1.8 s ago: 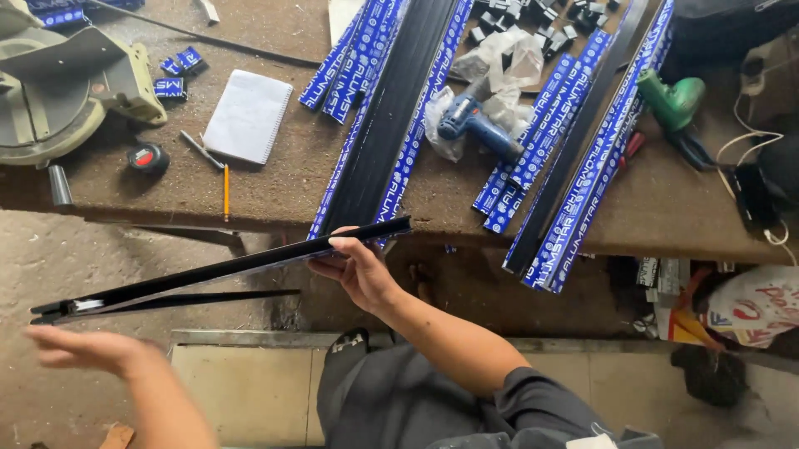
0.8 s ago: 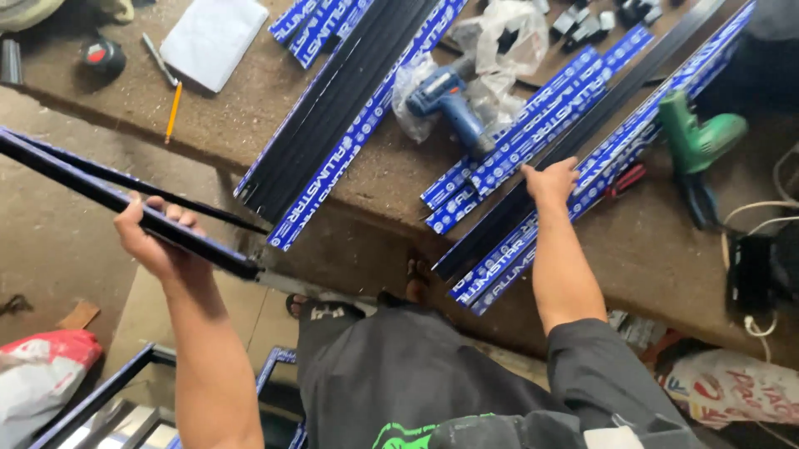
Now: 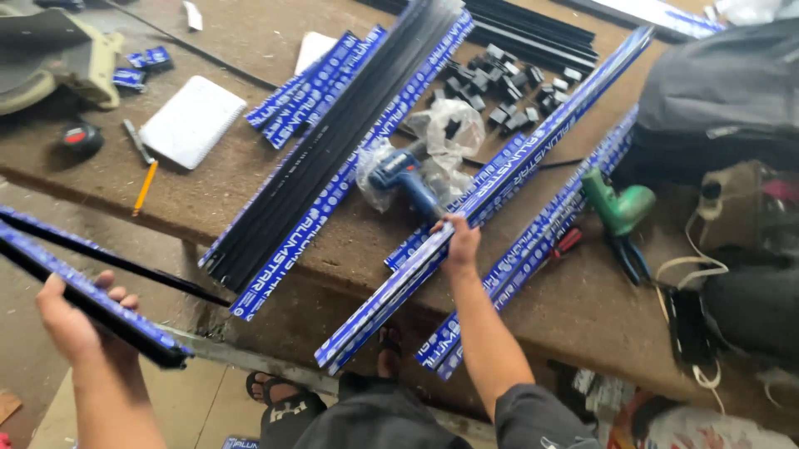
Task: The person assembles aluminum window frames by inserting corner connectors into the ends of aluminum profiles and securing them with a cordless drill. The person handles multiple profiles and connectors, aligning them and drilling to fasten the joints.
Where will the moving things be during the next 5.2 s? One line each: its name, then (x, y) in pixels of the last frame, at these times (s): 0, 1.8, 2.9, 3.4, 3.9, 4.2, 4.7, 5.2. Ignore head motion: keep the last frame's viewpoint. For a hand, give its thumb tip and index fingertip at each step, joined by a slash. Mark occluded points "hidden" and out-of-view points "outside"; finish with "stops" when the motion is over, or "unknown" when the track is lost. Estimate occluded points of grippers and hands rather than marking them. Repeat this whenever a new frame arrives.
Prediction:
black aluminum frame section with blue tape: (81, 289) outside outside (29, 293) (77, 289) (95, 264) (93, 293) (81, 298)
long aluminum profile with blue tape: (484, 197) hidden (186, 355) (183, 332) (239, 315) (268, 293) (268, 304) (262, 300)
blue cordless drill: (403, 178) (403, 178) (403, 178) (403, 178) (402, 178) (433, 181) (500, 159) (494, 153)
left hand: (56, 276)/(89, 279) outside outside/(11, 299) (120, 291)/(118, 287) (136, 288)/(144, 284) (142, 271)/(150, 268) (126, 299)/(144, 292) (122, 304)/(137, 295)

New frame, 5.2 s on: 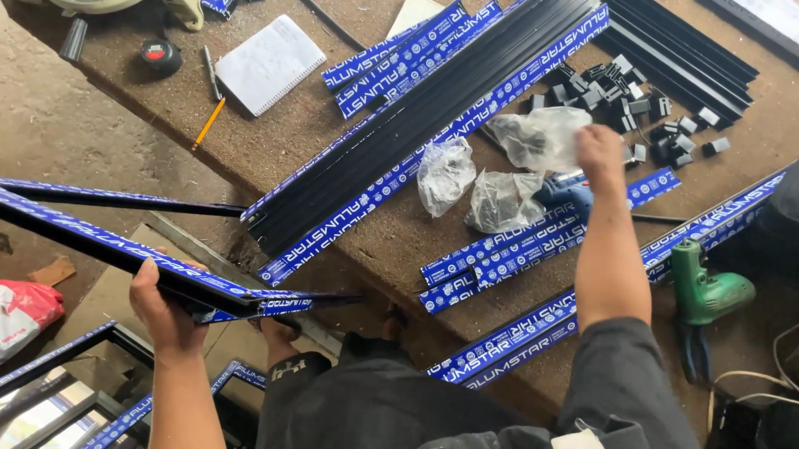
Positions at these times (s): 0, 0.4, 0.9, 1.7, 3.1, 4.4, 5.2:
black aluminum frame section with blue tape: (112, 249) (95, 265) (91, 251) (95, 238) (158, 200) (169, 196) (178, 200)
long aluminum profile with blue tape: (285, 304) (272, 298) (266, 290) (264, 290) (262, 303) (264, 300) (274, 299)
large clear plastic bag: (543, 137) (523, 135) (546, 138) (539, 137) (532, 164) stops
small white roller wheel: hidden hidden hidden hidden (394, 262) (330, 302) (324, 296)
left hand: (149, 267)/(168, 254) (126, 278)/(150, 263) (131, 272)/(153, 256) (149, 262)/(164, 249) (218, 218)/(220, 220) (222, 209)/(225, 211) (225, 218)/(229, 218)
right hand: (577, 138)/(582, 129) (519, 133)/(510, 134) (546, 129)/(553, 139) (524, 136)/(535, 136) (396, 267)/(410, 227) (326, 315)/(332, 282) (314, 301)/(324, 283)

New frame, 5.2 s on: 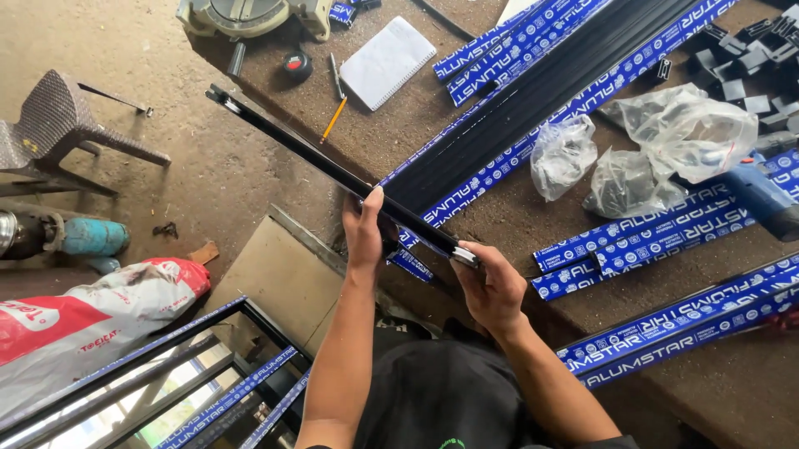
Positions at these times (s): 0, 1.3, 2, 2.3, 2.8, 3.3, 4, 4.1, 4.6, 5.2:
black aluminum frame section with blue tape: (337, 172) (338, 176) (325, 175) (311, 181) (315, 189) (318, 185) (316, 192) (318, 192) (326, 193) (342, 181)
long aluminum profile with blue tape: (409, 263) (413, 268) (401, 264) (419, 273) (446, 283) (460, 290) (459, 281) (462, 283) (471, 276) (437, 276)
small white roller wheel: (464, 256) (442, 257) (432, 250) (405, 258) (416, 259) (432, 261) (430, 253) (432, 258) (443, 252) (453, 260)
left hand: (374, 187)/(372, 190) (383, 204)/(381, 202) (375, 198)/(372, 197) (353, 202)/(357, 200) (357, 206)/(360, 207) (373, 207)/(371, 207) (370, 207)/(365, 203) (373, 207)/(367, 201) (214, 185)/(235, 191) (205, 68)/(230, 85)
right hand: (454, 261)/(466, 244) (450, 277)/(454, 249) (388, 287)/(393, 241) (400, 283)/(401, 262) (422, 286)/(429, 269) (436, 289)/(444, 274) (431, 280)/(450, 254) (436, 277)/(455, 255) (459, 254)/(471, 243) (477, 262)/(481, 268)

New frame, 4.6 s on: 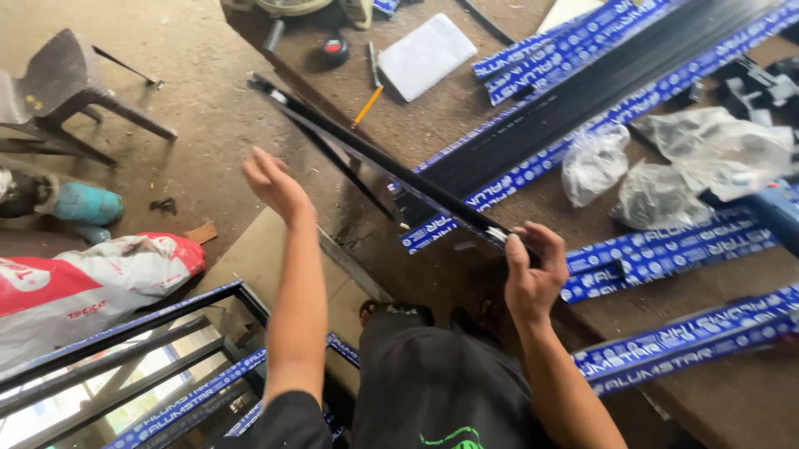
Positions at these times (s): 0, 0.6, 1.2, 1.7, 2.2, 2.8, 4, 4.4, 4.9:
black aluminum frame section with blue tape: (385, 165) (398, 161) (383, 164) (388, 158) (384, 151) (399, 123) (418, 133) (412, 154) (412, 147)
long aluminum profile with blue tape: (524, 259) (490, 267) (474, 274) (482, 262) (474, 256) (519, 245) (511, 249) (499, 253) (501, 251)
large clear plastic bag: (722, 150) (722, 150) (722, 150) (722, 150) (722, 150) (722, 150) (681, 131) stops
small white roller wheel: (497, 234) (512, 250) (501, 248) (506, 236) (498, 230) (494, 218) (462, 229) (449, 236) (455, 235)
left hand: (262, 147)/(277, 158) (262, 31)/(281, 53) (259, 45)/(269, 69) (263, 50)/(273, 69) (264, 46)/(269, 64) (316, 92)/(303, 95) (506, 224)/(476, 216) (484, 235)/(465, 219) unknown
right hand: (515, 237)/(527, 228) (527, 248)/(526, 256) (514, 242)/(519, 250) (516, 233)/(530, 238) (506, 224)/(514, 234) (499, 232)/(519, 216) (660, 182)/(653, 159) (742, 133)/(726, 131) (768, 151)/(757, 144)

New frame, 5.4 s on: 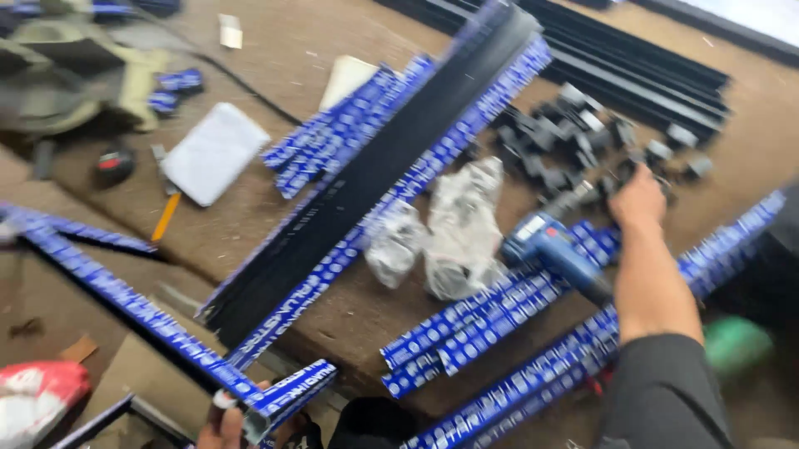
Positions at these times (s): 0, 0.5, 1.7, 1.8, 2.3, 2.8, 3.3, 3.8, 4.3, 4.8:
black aluminum frame section with blue tape: (134, 324) (128, 319) (115, 329) (123, 330) (113, 323) (126, 319) stops
small clear plastic bag: (393, 243) (393, 243) (393, 243) (393, 243) (393, 243) (394, 249) (378, 284) (400, 261) (405, 266) (405, 266)
black plastic corner connector: hidden (631, 175) (234, 443) (230, 436) (266, 413) stops
right hand: (626, 189)/(632, 170) (611, 194)/(630, 186) outside outside (272, 415)/(269, 385) (406, 245)/(402, 222) (400, 279)/(393, 255) (473, 269)/(467, 263) (467, 274)/(475, 270) (412, 407)/(416, 404)

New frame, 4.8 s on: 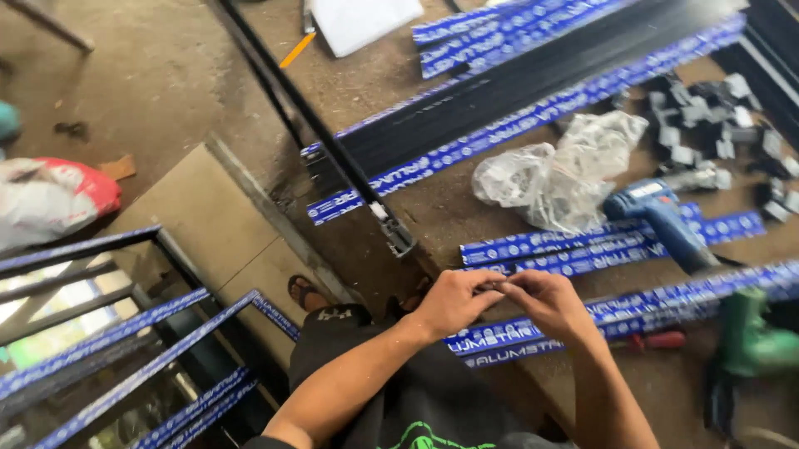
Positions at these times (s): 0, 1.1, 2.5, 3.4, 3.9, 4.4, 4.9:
black aluminum frame section with blue tape: (303, 112) (303, 112) (303, 112) (314, 118) (313, 130) (314, 125) (309, 123)
blue cordless drill: (658, 218) (535, 418) (489, 349) (482, 337) (476, 331) (482, 341) (474, 346)
small metal screw: (497, 286) (468, 298) (423, 266) (414, 253) hidden hidden hidden
left hand: (498, 294)/(507, 278) (448, 289)/(451, 280) (423, 266)/(429, 260) (347, 183)/(346, 177) (371, 179)/(383, 200) (371, 178)/(385, 197) (366, 184)/(378, 199)
right hand: (511, 280)/(510, 282) (477, 419)/(475, 394) (452, 368)/(449, 355) (452, 357)/(449, 345) (447, 348)/(446, 337) (451, 351)/(466, 330) (452, 340)/(460, 328)

